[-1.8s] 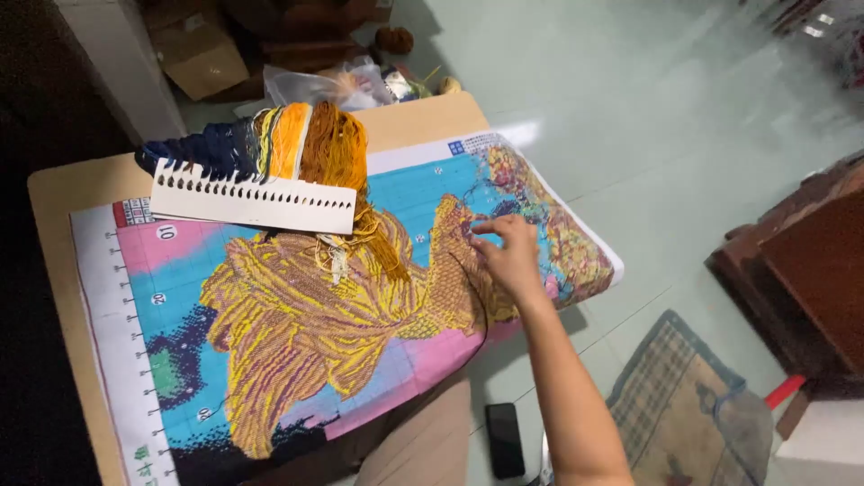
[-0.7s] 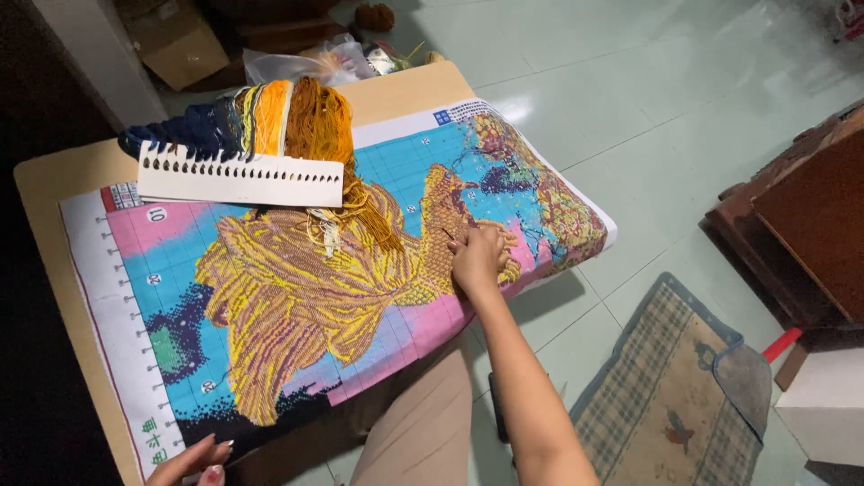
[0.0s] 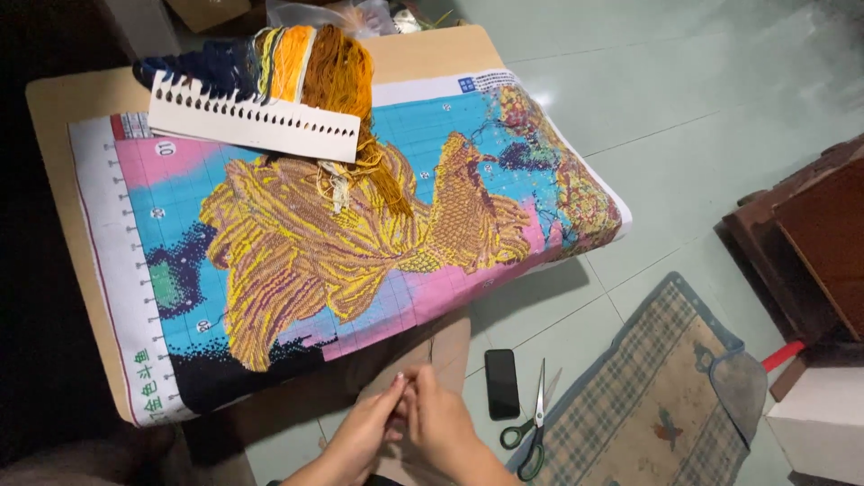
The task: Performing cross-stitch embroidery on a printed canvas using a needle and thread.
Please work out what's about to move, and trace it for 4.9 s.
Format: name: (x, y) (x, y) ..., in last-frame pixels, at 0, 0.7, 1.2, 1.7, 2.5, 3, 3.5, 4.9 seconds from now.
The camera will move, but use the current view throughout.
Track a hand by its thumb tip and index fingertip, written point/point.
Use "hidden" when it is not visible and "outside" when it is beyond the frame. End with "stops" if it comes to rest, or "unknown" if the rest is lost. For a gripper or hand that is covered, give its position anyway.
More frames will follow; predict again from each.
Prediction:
needle with black thread: (409, 379) (323, 441) (340, 432) (393, 433) (367, 407) (352, 392) (325, 417) (335, 392)
left hand: (396, 382)/(414, 408) (285, 407)/(309, 402) (341, 444)/(339, 458) (317, 439)/(320, 443) (307, 395)/(306, 403) (308, 386)/(329, 384) (316, 387)/(338, 394) (319, 390)/(335, 389)
right hand: (408, 397)/(411, 373) (337, 452)/(345, 433) (345, 436)/(349, 437) (496, 399)/(504, 409) unknown

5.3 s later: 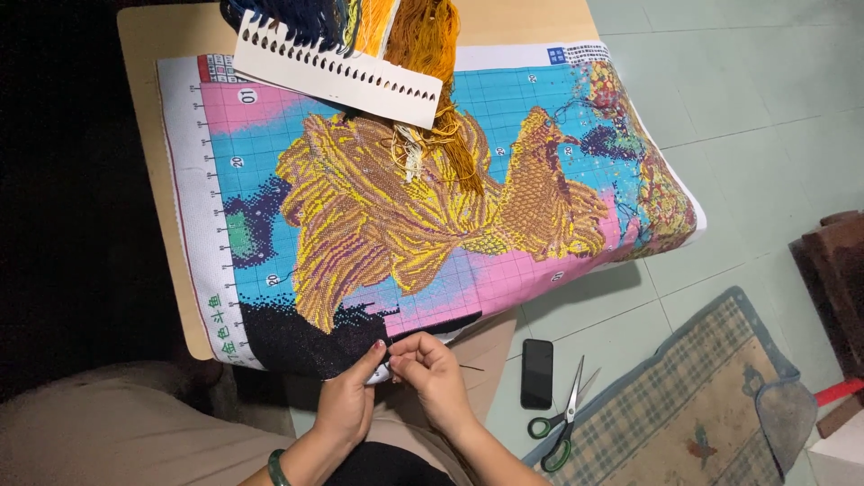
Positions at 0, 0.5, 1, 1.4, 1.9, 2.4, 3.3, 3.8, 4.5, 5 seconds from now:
needle with black thread: (391, 354) (391, 354) (391, 354) (389, 353) (389, 352) (392, 348) (517, 361) (639, 407) (393, 351) (391, 346)
left hand: (375, 351)/(391, 353) (377, 353)/(391, 352) (378, 353)/(393, 354) (378, 345)/(391, 350) (378, 339)/(389, 343) (379, 342)/(390, 341) (367, 342)/(394, 367) (365, 339)/(393, 373) (376, 347)/(386, 346) (376, 349)/(388, 348)
right hand: (398, 364)/(393, 354) (398, 362)/(393, 354) (398, 359)/(395, 352) (396, 360)/(394, 353) (394, 358)/(393, 355) (396, 356)/(396, 352) (638, 389)/(627, 391) (790, 462)/(800, 427) (400, 359)/(395, 352) (399, 357)/(395, 352)

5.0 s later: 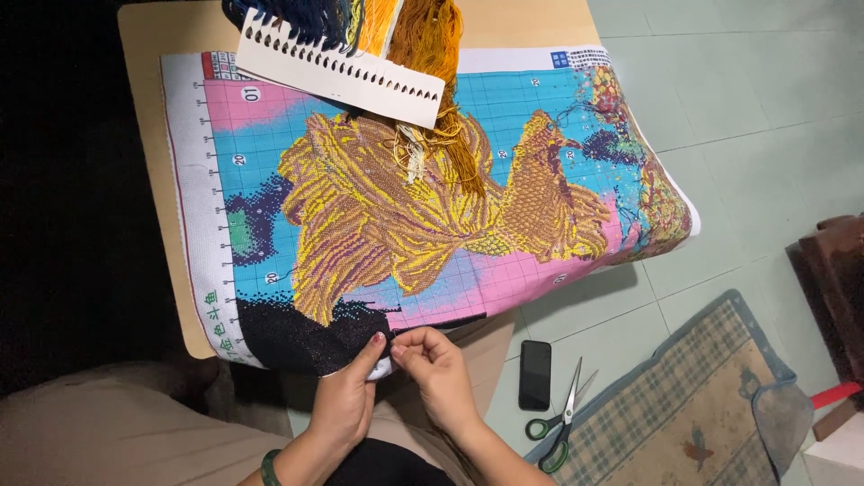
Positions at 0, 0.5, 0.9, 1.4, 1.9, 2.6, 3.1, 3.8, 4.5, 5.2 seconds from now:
needle with black thread: (391, 346) (392, 346) (393, 346) (394, 344) (392, 343) (412, 330) (644, 374) (404, 355) (391, 356) (390, 347)
left hand: (376, 349)/(388, 347) (375, 346)/(391, 354) (375, 347)/(388, 349) (375, 347)/(391, 347) (377, 345)/(392, 348) (386, 349)/(399, 359) (358, 341)/(364, 328) (375, 347)/(383, 346) stops
right hand: (399, 357)/(396, 352) (398, 355)/(395, 352) (399, 355)/(396, 352) (398, 353)/(396, 351) (398, 351)/(397, 350) (414, 335)/(416, 331) (822, 376)/(838, 374) (409, 371)/(403, 365) (401, 366)/(396, 359) (398, 353)/(393, 353)

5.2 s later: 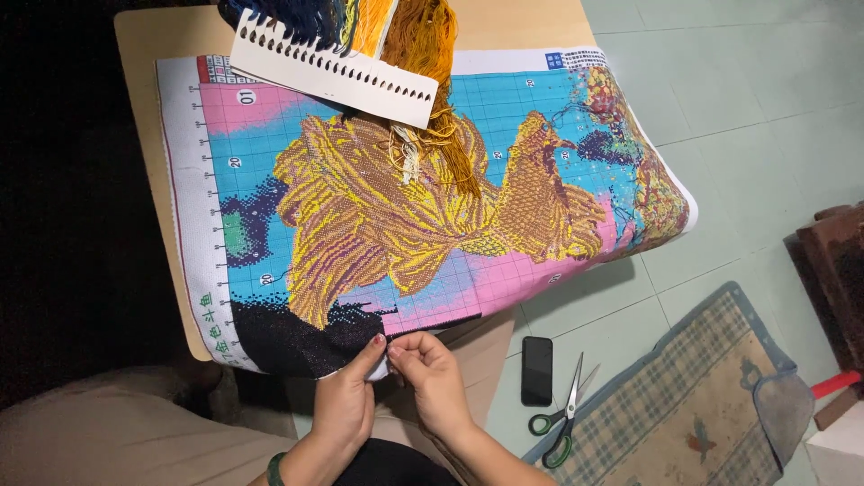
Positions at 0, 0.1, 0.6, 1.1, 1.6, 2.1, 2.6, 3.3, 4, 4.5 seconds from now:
needle with black thread: (389, 347) (390, 346) (388, 345) (387, 346) (395, 332) (565, 361) (652, 376) (394, 346) stops
left hand: (375, 346)/(384, 347) (377, 347)/(387, 346) (374, 342)/(381, 343) (373, 346)/(383, 342) (380, 344)/(390, 340) (366, 334)/(367, 313) (365, 335)/(369, 320) (376, 344)/(374, 335) stops
right hand: (396, 352)/(391, 352) (396, 352)/(392, 351) (395, 353)/(393, 351) (395, 353)/(393, 353) (399, 342)/(396, 328) (722, 413)/(721, 412) (791, 400)/(797, 375) (399, 357)/(396, 354) (397, 350)/(396, 350) (396, 350)/(394, 348)

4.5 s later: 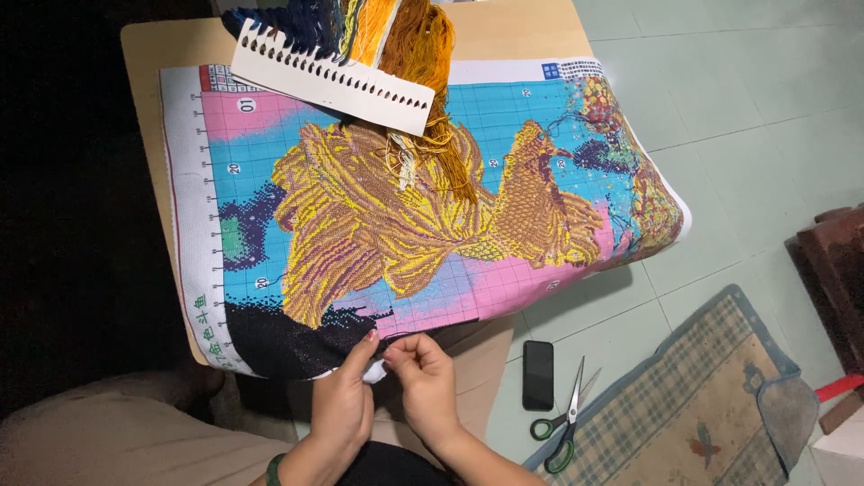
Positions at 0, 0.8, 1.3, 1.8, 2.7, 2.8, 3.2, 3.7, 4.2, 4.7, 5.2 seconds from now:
needle with black thread: (386, 350) (402, 337) (475, 334) (645, 377) (401, 351) (394, 356) (395, 372) (369, 392) (386, 355) stops
left hand: (370, 342)/(373, 337) (369, 343)/(369, 333) (369, 341)/(358, 319) (358, 337)/(362, 323) (370, 348)/(372, 337) (368, 347)/(373, 345) (364, 341)/(374, 346) (371, 345)/(376, 356) (374, 349)/(379, 346) stops
right hand: (391, 356)/(390, 355) (397, 345)/(412, 316) (556, 354)/(544, 362) (756, 436)/(787, 405) (404, 365)/(400, 363) (396, 374)/(393, 375) (395, 391)/(393, 390) (371, 409)/(371, 409) (393, 365)/(387, 359) stops

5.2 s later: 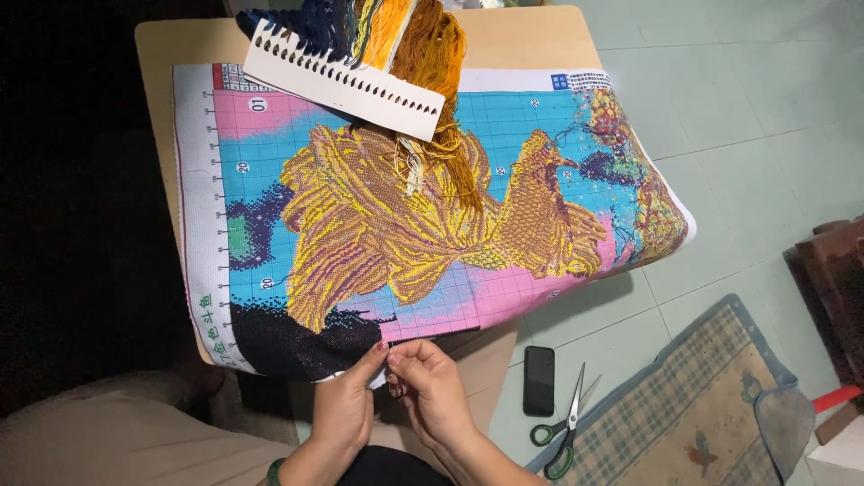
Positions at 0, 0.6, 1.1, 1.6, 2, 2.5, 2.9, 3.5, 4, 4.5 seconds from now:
needle with black thread: (389, 351) (387, 352) (388, 353) (395, 337) (429, 322) (649, 378) (447, 343) (369, 403) (390, 357) (389, 350)
left hand: (379, 352)/(383, 350) (378, 347)/(379, 338) (377, 349)/(381, 342) (374, 347)/(364, 321) (372, 344)/(366, 332) (363, 336)/(373, 348) (372, 344)/(366, 322) (376, 349)/(383, 358) (377, 351)/(380, 346) (378, 352)/(382, 347)
right hand: (395, 359)/(393, 358) (394, 364)/(392, 363) (395, 364)/(393, 364) (391, 352)/(400, 319) (472, 333)/(466, 331) (817, 419)/(823, 414) (462, 349)/(454, 343) (377, 418)/(372, 415) (399, 368)/(393, 361) (396, 361)/(393, 356)

